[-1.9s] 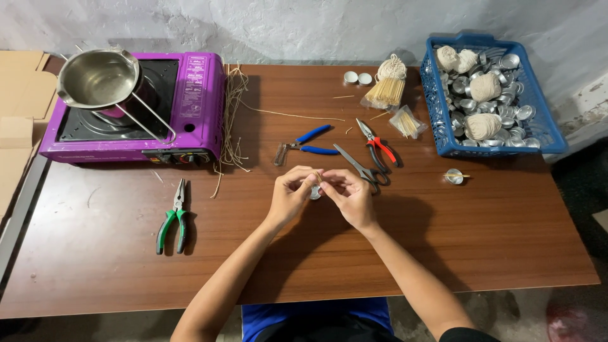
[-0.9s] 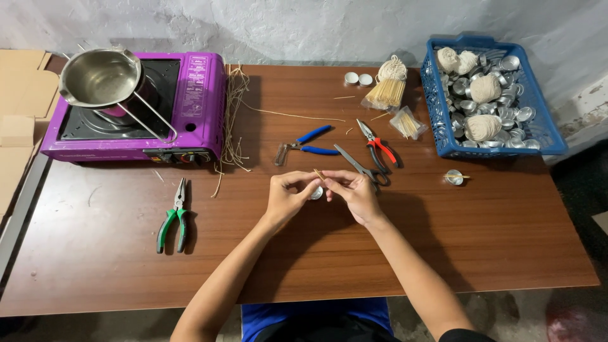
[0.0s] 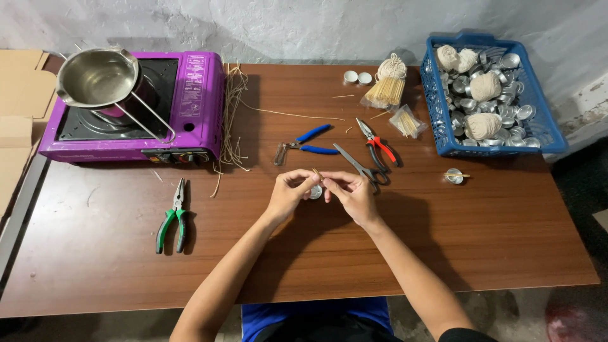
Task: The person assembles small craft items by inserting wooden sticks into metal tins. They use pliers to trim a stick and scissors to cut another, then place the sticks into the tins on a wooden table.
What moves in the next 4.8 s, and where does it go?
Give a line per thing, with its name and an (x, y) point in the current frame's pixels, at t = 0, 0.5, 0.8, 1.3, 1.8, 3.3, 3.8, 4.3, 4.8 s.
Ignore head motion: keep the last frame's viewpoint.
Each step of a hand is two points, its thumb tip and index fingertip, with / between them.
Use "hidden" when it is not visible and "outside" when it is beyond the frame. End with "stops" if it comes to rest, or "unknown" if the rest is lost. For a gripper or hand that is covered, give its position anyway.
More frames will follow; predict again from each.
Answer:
left hand: (320, 175)/(322, 176) (316, 182)/(320, 190) (321, 182)/(320, 178) (323, 180)/(322, 176) (321, 179)/(320, 177) (324, 180)/(325, 176) (325, 177)/(322, 176) stops

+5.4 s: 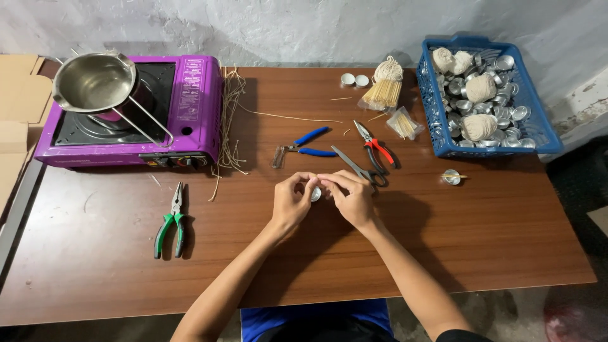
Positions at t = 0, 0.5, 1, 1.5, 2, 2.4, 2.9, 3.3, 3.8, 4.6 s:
thin wooden sticks held together: (318, 179) (319, 177) (319, 175) (322, 176) (320, 180) (319, 186) (314, 191) (321, 180) stops
left hand: (317, 178)/(318, 179) (321, 178)/(319, 179) (323, 185)/(320, 183) (317, 188)/(321, 180) (314, 183)/(317, 187) (313, 183)/(311, 183) (311, 185)/(311, 181) (301, 173)/(302, 167) (318, 182)/(314, 181) (318, 182)/(314, 180)
right hand: (322, 178)/(318, 177) (325, 176)/(319, 173) (326, 175)/(320, 172) (328, 175)/(323, 173) (328, 180)/(323, 176) (323, 187)/(318, 187) (316, 191)/(315, 192) (326, 181)/(322, 180) stops

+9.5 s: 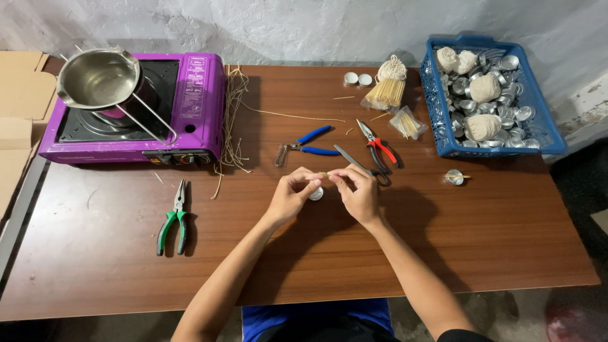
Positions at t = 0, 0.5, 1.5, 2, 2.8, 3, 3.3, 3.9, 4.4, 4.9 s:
thin wooden sticks held together: (326, 176) (323, 179) (322, 180) (318, 181) (323, 180) (322, 180) (318, 173) (308, 167) stops
red-and-black needle-nose pliers: (374, 143) (374, 143) (374, 143) (374, 143) (374, 143) (374, 143) (374, 143) (375, 144) (384, 148) (340, 187)
left hand: (322, 181)/(325, 175) (321, 180)/(318, 178) (320, 178)/(322, 179) (314, 178)/(319, 180) (320, 180)/(319, 181) (321, 180)/(320, 181) (325, 178)/(323, 172) (308, 170)/(308, 159) (309, 170)/(310, 165) (313, 170)/(312, 165)
right hand: (329, 174)/(329, 175) (325, 179)/(324, 177) (324, 179)/(323, 179) (322, 182)/(321, 181) (323, 184)/(321, 180) (324, 184)/(321, 181) (323, 180)/(321, 176) (372, 158)/(383, 159) (386, 151)/(388, 164) (339, 196)/(345, 195)

